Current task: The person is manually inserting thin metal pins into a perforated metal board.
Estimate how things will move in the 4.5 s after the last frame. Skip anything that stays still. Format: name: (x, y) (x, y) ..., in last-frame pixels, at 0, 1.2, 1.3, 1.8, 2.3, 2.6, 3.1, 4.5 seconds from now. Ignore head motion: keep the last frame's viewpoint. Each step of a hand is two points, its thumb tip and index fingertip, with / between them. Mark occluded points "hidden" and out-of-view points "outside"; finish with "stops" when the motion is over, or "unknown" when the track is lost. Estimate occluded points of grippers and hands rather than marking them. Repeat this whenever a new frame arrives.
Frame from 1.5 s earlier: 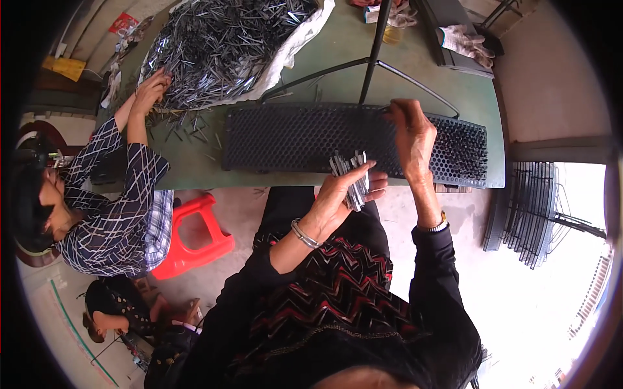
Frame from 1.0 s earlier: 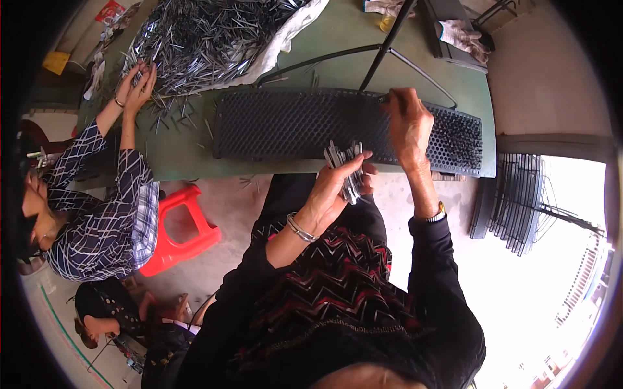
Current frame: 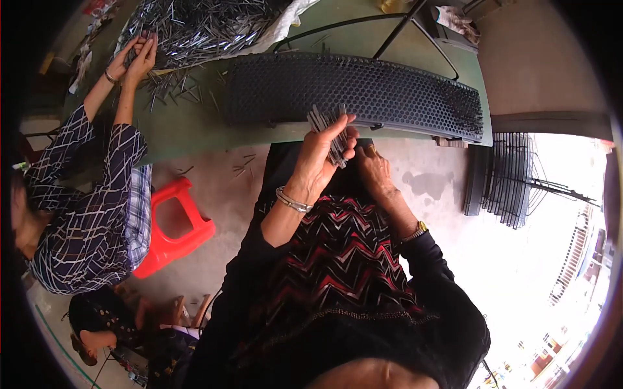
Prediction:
bundle of thin metal pins: (332, 134) (366, 125) (365, 122) (364, 123) (367, 118) (370, 117) (377, 127) (373, 124)
left hand: (342, 116)/(352, 118) (379, 112)/(383, 115) (379, 109)/(382, 112) (379, 111)/(382, 113) (380, 104)/(384, 108) (385, 107)/(389, 108) (393, 124)/(398, 127) (387, 114)/(389, 119)
right hand: (361, 159)/(359, 152) (393, 68)/(398, 67) (391, 66)/(397, 64) (388, 105)/(386, 107) (390, 129)/(390, 116) (397, 116)/(401, 110) (408, 105)/(403, 108) (402, 68)/(400, 60)

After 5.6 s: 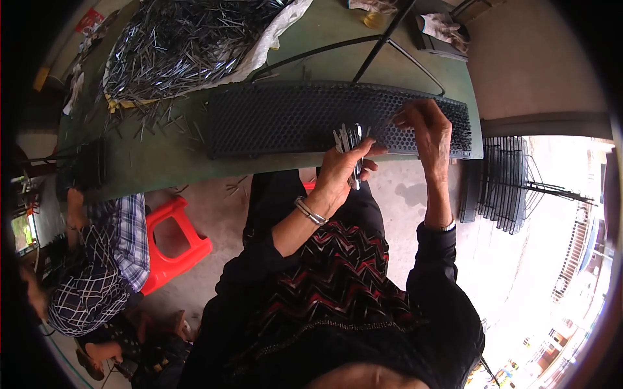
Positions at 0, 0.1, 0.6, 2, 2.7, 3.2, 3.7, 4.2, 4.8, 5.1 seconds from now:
bundle of thin metal pins: (351, 154) (358, 154) (361, 158) (358, 148) (364, 152) stops
left hand: (373, 142)/(374, 141) (374, 141)/(378, 141) (375, 145)/(383, 143) (374, 132)/(379, 141) (380, 144)/(381, 155) (382, 145)/(385, 151) (382, 148)/(385, 149) (379, 145)/(381, 145) (381, 139)/(384, 142) (384, 139)/(388, 143)
right hand: (398, 116)/(392, 117) (417, 95)/(411, 93) (411, 91)/(409, 86) (387, 148)/(386, 138) (391, 143)/(390, 141) (425, 96)/(425, 95) (414, 90)/(416, 88) (400, 117)/(403, 118) (416, 92)/(418, 91) (407, 106)/(409, 100)

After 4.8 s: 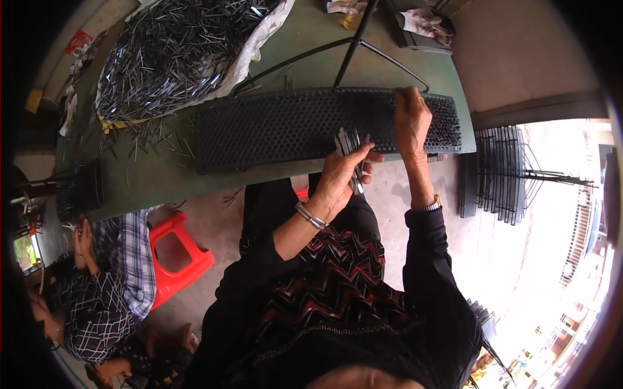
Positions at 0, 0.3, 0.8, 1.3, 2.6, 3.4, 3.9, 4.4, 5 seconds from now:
bundle of thin metal pins: (353, 158) (354, 157) (359, 157) (359, 158) (358, 157) (372, 169) (368, 168) (368, 165) (360, 160)
left hand: (367, 144)/(372, 146) (370, 144)/(375, 147) (373, 143)/(380, 147) (376, 146)/(379, 151) (379, 149)/(381, 149) (384, 154)/(392, 156) (382, 153)/(390, 158) (386, 153)/(390, 158) (379, 145)/(382, 151)
right hand: (400, 92)/(403, 91) (392, 107)/(394, 101) (419, 96)/(419, 95) (411, 93)/(413, 92) (384, 137)/(384, 137) (421, 94)/(423, 93) (421, 93)/(423, 94) (413, 112)/(413, 110) (406, 136)/(405, 132)

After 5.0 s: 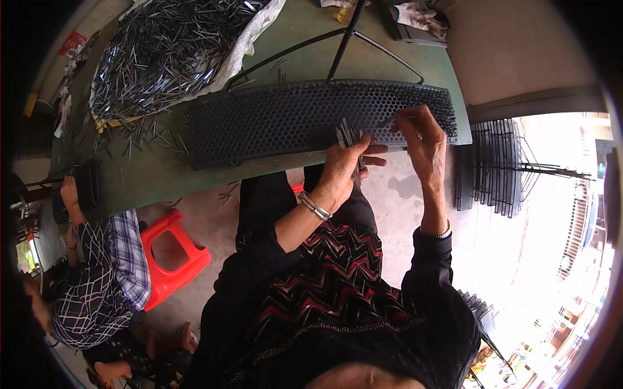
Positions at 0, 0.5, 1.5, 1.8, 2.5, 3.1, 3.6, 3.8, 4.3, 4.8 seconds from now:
bundle of thin metal pins: (352, 149) (352, 140) (365, 156) (364, 158) (362, 158) (361, 155) (360, 154) (362, 157) (368, 157) (356, 152)
left hand: (371, 134)/(375, 140) (369, 129)/(372, 136) (376, 140)/(385, 145) (373, 145)/(383, 147) (372, 146)/(380, 152) (377, 146)/(381, 152) (376, 147)/(378, 151) (378, 151)/(380, 156) (383, 152)/(384, 159) (374, 152)/(373, 159)
right hand: (398, 124)/(397, 120) (383, 137)/(385, 128) (416, 90)/(416, 88) (412, 86)/(412, 85) (401, 88)/(403, 84) (397, 85)/(399, 81) (385, 137)/(384, 137) (392, 141)/(389, 140) (426, 98)/(427, 98) (413, 94)/(415, 93)

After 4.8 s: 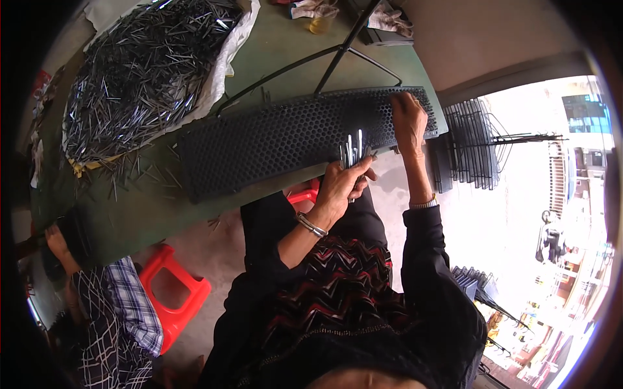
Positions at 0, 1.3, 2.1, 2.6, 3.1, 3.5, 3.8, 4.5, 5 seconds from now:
bundle of thin metal pins: (353, 160) (353, 174) (356, 171) (355, 166) (355, 132) (354, 144) (351, 153) (359, 160) (360, 163)
left hand: (371, 157)/(370, 164) (364, 156)/(368, 159) (371, 160)/(374, 161) (370, 154)/(374, 153) (368, 116)/(373, 118) (372, 130)/(375, 126) (368, 143)/(372, 145) (373, 155)/(376, 158) (373, 157)/(376, 158)
right hand: (394, 96)/(395, 95) (407, 100)/(407, 101) (400, 94)/(401, 97) (393, 99)/(394, 97) (426, 138)/(401, 116) (390, 128)/(373, 120) (393, 135)/(389, 134) (413, 108)/(410, 107) (398, 109)/(401, 107)

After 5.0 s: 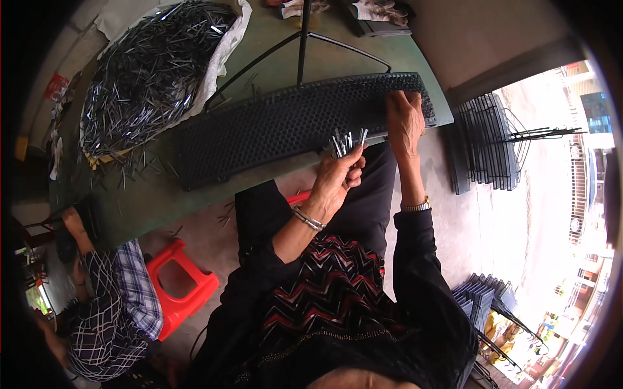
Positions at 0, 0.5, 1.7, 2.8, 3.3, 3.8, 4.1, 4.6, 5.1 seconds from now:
right hand: (390, 98)/(393, 96) (386, 94)/(388, 89) (372, 139)/(373, 141) (394, 101)/(399, 101) (395, 124)/(395, 121) (373, 148)/(375, 138) (377, 140)/(371, 139) (382, 144)/(379, 148) (418, 108)/(418, 107)

